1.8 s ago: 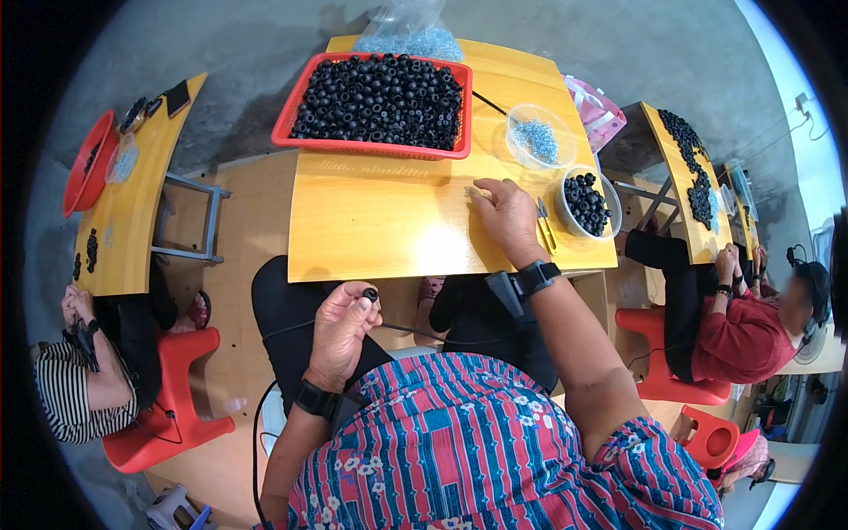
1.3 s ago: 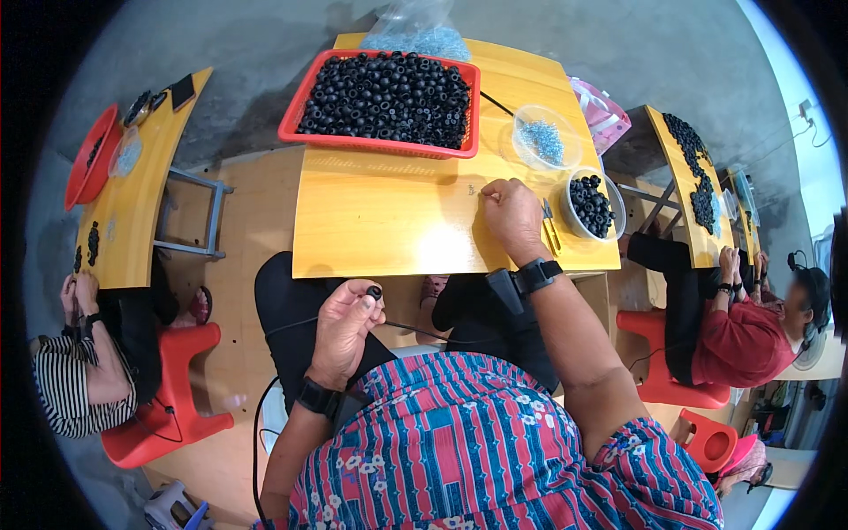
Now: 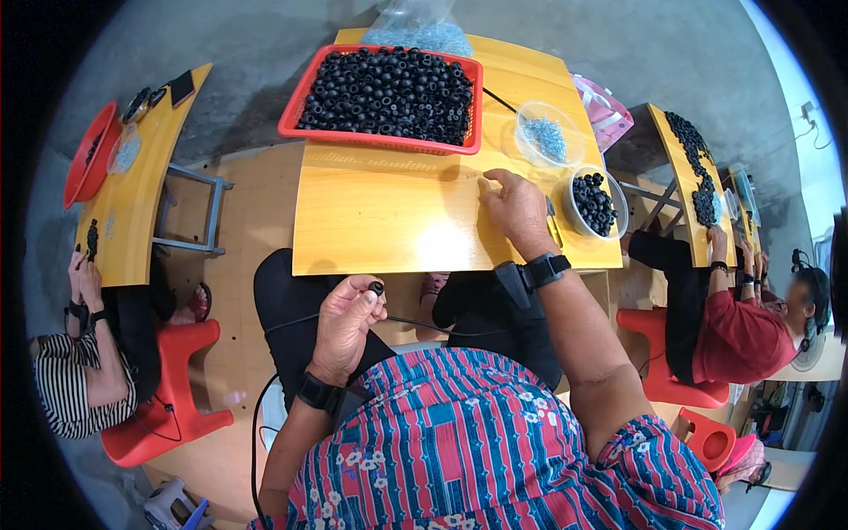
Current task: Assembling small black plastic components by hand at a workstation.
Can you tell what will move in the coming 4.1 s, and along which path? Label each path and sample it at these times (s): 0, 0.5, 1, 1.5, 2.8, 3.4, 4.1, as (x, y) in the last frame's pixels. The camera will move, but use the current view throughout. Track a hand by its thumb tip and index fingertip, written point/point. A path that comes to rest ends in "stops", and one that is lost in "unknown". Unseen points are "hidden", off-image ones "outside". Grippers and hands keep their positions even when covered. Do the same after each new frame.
left hand: (373, 293)/(377, 284) (371, 293)/(375, 284) (375, 289)/(382, 280) (375, 280)/(381, 273) (378, 277)/(383, 268) (372, 283)/(383, 271) (368, 289)/(378, 278)
right hand: (488, 192)/(490, 178) (477, 175)/(474, 173) (470, 188)/(476, 186) (398, 266)/(402, 265) (393, 274)/(394, 288) (407, 258)/(403, 270) (417, 258)/(397, 266)

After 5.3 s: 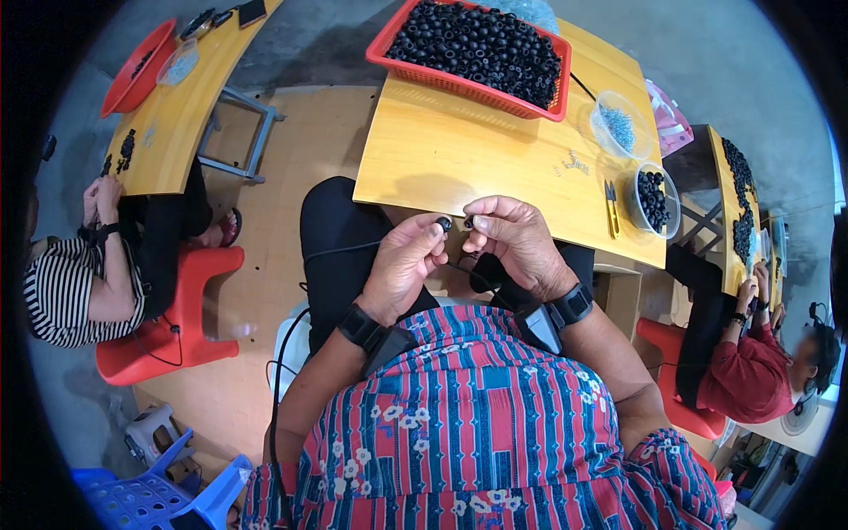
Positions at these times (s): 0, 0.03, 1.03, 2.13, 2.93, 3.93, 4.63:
right hand: (478, 216)/(468, 209) (478, 217)/(467, 210) (468, 224)/(463, 215) (464, 226)/(463, 219) stops

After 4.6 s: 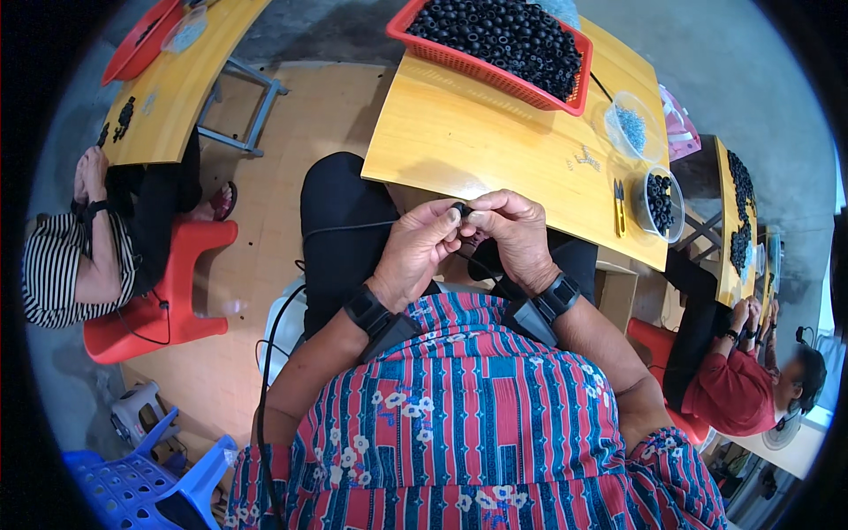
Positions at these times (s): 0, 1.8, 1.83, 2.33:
right hand: (474, 215)/(474, 207) (480, 208)/(458, 219) stops

